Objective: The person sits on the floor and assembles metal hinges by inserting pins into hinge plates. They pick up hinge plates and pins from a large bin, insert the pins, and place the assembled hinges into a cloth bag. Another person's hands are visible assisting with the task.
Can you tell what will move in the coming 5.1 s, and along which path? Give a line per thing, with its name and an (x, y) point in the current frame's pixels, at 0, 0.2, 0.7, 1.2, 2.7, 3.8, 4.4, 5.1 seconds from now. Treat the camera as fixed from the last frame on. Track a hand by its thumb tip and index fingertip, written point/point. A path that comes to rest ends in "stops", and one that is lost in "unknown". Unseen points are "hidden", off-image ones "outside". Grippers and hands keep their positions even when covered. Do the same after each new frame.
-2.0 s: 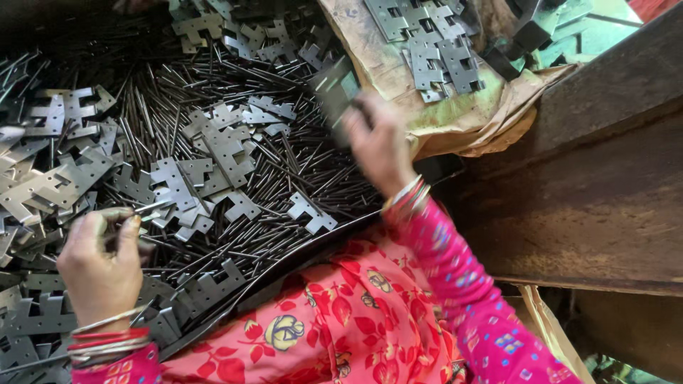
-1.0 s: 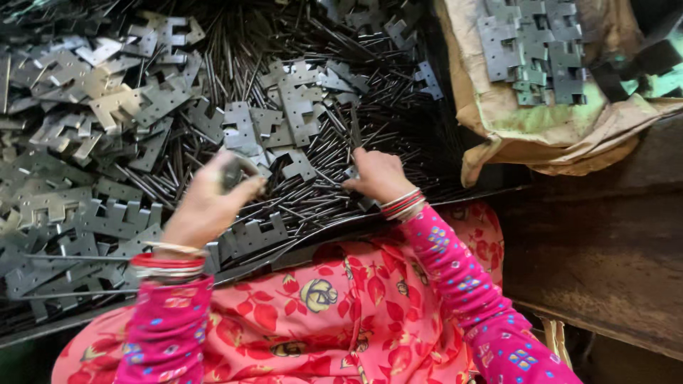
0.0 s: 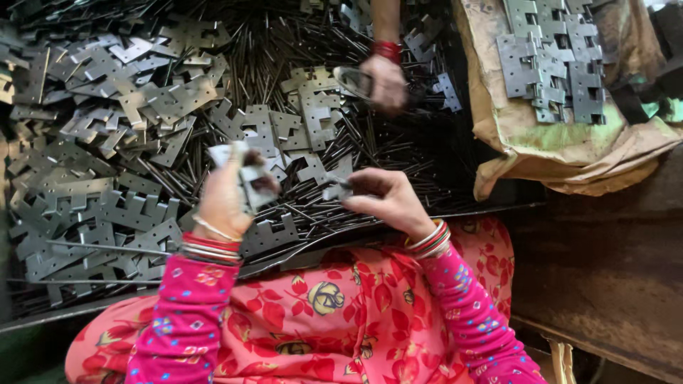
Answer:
notched metal hinge plate: (243, 176) (272, 179) (286, 188) (304, 179) (509, 80) stops
notched metal hinge plate: (339, 179) (349, 169) (329, 193) hidden hidden hidden hidden hidden
notched metal hinge plate: hidden hidden hidden hidden (262, 146) (276, 188) (250, 156) (293, 188)
notched metal hinge plate: hidden hidden hidden hidden (337, 174) (309, 169) (356, 158) hidden
left hand: (237, 144)/(258, 153) (278, 164)/(293, 165) (279, 163)/(302, 168) (295, 166)/(305, 173) (239, 153)/(246, 142) (267, 207)/(265, 201) (258, 154)/(271, 156) (287, 169)/(308, 165)
right hand: (348, 194)/(348, 184) (342, 191)/(351, 178) (336, 182)/(334, 181) (320, 192)/(314, 186) (423, 142)/(429, 140) (305, 174)/(325, 166) (381, 147)/(371, 145) (320, 193)/(320, 178)

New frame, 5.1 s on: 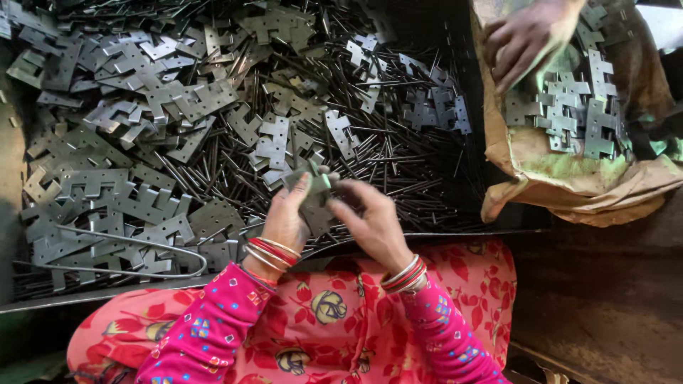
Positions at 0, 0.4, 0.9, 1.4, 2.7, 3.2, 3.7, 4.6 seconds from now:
notched metal hinge plate: (313, 197) (337, 199) (342, 197) (343, 194) (573, 103) stops
notched metal hinge plate: (273, 142) (279, 146) (266, 132) (208, 150) (319, 197) (340, 215) (340, 219) (345, 211)
left hand: (304, 176)/(324, 174) (294, 173)/(276, 144) (237, 149)/(245, 127) (197, 129)/(209, 126) (320, 200)/(321, 200) (214, 133)/(205, 116) (225, 138)/(220, 121) (263, 170)/(245, 165)
right hand: (335, 203)/(335, 187) (345, 204)/(342, 195) (348, 202)/(344, 192) (350, 200)/(346, 190) (344, 188)/(346, 170) (358, 206)/(361, 204) stops

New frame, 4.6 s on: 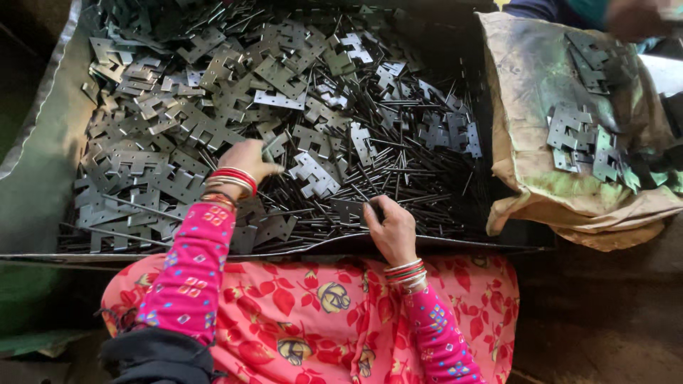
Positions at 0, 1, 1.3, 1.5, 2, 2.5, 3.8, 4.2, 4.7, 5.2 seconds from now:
notched metal hinge plate: (273, 146) (292, 163) (327, 172) (344, 174) (379, 155) (568, 121) hidden hidden hidden hidden
notched metal hinge plate: hidden hidden hidden hidden (276, 142) (213, 138) (255, 177) (275, 143) (323, 188) (329, 183)
notched metal hinge plate: hidden hidden hidden hidden hidden hidden (323, 169) (370, 134) (325, 167) hidden
left hand: (281, 171)/(266, 166) (291, 148)/(307, 146) (301, 162)/(297, 164) (259, 190)/(253, 179) (255, 134)/(246, 132) (184, 108)/(202, 114) (296, 204)/(295, 198) (283, 139)/(295, 143) (311, 153)/(341, 166) (321, 160)/(333, 165)
right hand: (365, 206)/(370, 206) (314, 192)/(321, 176) (336, 186)/(330, 180) (347, 187)/(344, 182) (394, 178)/(395, 171) (570, 124)/(579, 122) (331, 193)/(343, 177) (388, 138)/(386, 135) (326, 160)/(336, 147) (341, 198)/(340, 184)

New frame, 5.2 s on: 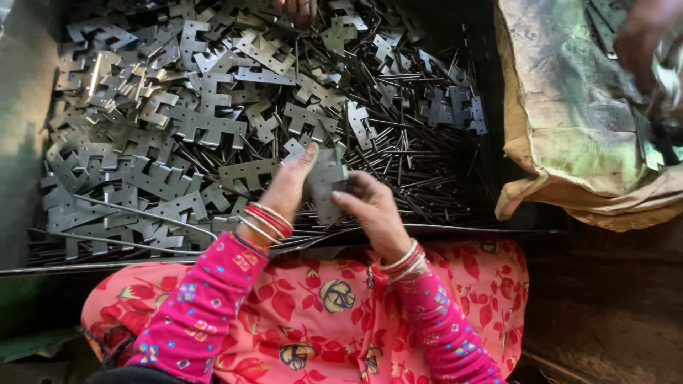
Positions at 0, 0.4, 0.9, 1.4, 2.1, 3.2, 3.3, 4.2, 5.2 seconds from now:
notched metal hinge plate: (327, 183) (499, 116) (612, 107) (607, 105) stops
notched metal hinge plate: hidden (235, 130) (267, 102) (254, 133) (296, 157) (307, 175) (312, 168) (339, 177) (582, 99)
notched metal hinge plate: hidden (315, 162) (315, 162) (300, 152) (333, 161) (329, 149) hidden hidden hidden
left hand: (312, 149)/(325, 154) (272, 165)/(257, 156) (243, 124)/(239, 101) (257, 163)/(273, 158) (285, 170)/(285, 161) (305, 149)/(322, 152) (294, 142)/(319, 151) (239, 126)/(237, 112) (280, 115)/(301, 123)
right hand: (337, 193)/(335, 177) (506, 126)/(516, 113) (595, 108)/(645, 98) (299, 173)/(319, 160) (348, 183)/(354, 166) (336, 175)/(342, 167) (315, 193)/(327, 178) (348, 188)/(345, 182) (523, 95)/(544, 84)

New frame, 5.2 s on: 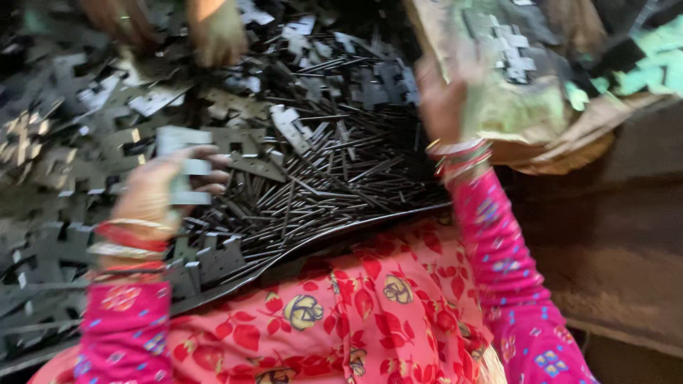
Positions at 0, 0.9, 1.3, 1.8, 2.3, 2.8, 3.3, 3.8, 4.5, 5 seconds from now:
notched metal hinge plate: (470, 53) (465, 37) (465, 37) (465, 37) (465, 37) hidden hidden hidden hidden hidden
notched metal hinge plate: (184, 165) (212, 186) (239, 198) (112, 189) (187, 211) (247, 205) (477, 42) (478, 50) stops
notched metal hinge plate: hidden (263, 130) (311, 154) (300, 156) hidden hidden hidden hidden hidden hidden
notched metal hinge plate: hidden hidden hidden hidden hidden hidden (98, 147) (230, 210) (214, 192) (205, 182)
notched metal hinge plate: hidden (239, 153) (239, 153) (239, 153) (239, 153) (239, 153) (239, 153) (239, 153) (238, 139) (282, 170)
left hand: (179, 148)/(208, 150) (247, 188)/(237, 180) (234, 205)/(234, 201) (148, 157)/(168, 160) (188, 169)/(224, 168) (173, 171)/(160, 155) (76, 139)/(72, 140) (229, 184)/(250, 197) (210, 184)/(186, 190) (219, 192)/(200, 195)
right hand: (422, 61)/(438, 45) (274, 140)/(281, 138) (318, 144)/(316, 154) (309, 149)/(304, 156) (232, 205)/(237, 183) (278, 200)/(273, 192) (471, 32)/(474, 25) (347, 109)/(356, 96) (247, 153)/(259, 141) (285, 179)/(299, 169)

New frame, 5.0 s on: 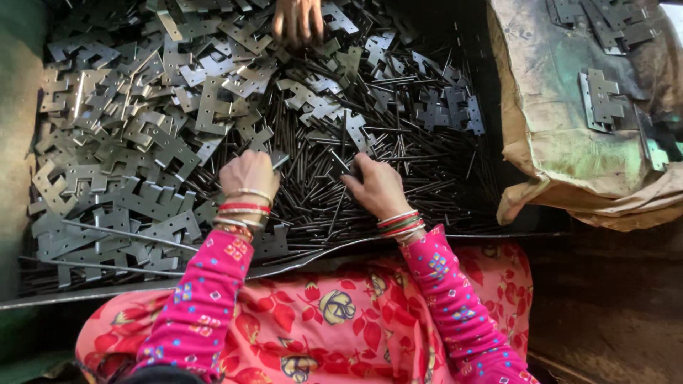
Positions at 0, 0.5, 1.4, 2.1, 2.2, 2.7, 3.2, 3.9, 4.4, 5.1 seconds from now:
notched metal hinge plate: (272, 162) (167, 119) (289, 168) (360, 168) (405, 145) (596, 91) (586, 91) (586, 91) (586, 91) hidden
notched metal hinge plate: hidden hidden hidden hidden hidden (215, 108) (202, 89) (222, 125) (239, 133) (256, 131)
notched metal hinge plate: hidden hidden hidden hidden hidden hidden hidden (296, 150) (313, 145) (339, 138)
left hand: (279, 174)/(261, 173) (192, 101)/(197, 115) (279, 146)/(298, 149) (217, 137)/(197, 114) (219, 139)/(193, 111) (221, 132)/(194, 120) (206, 102)/(202, 89) (231, 147)/(224, 136) (251, 150)/(232, 145) (269, 119)/(280, 116)
right hand: (343, 177)/(359, 171) (348, 164)/(356, 165) (316, 167)/(320, 159) (368, 176)/(366, 168) (411, 163)/(413, 156) (590, 94)/(622, 92) (299, 163)/(310, 155) (309, 151)/(318, 145) (314, 177)/(310, 175) (345, 145)/(345, 143)

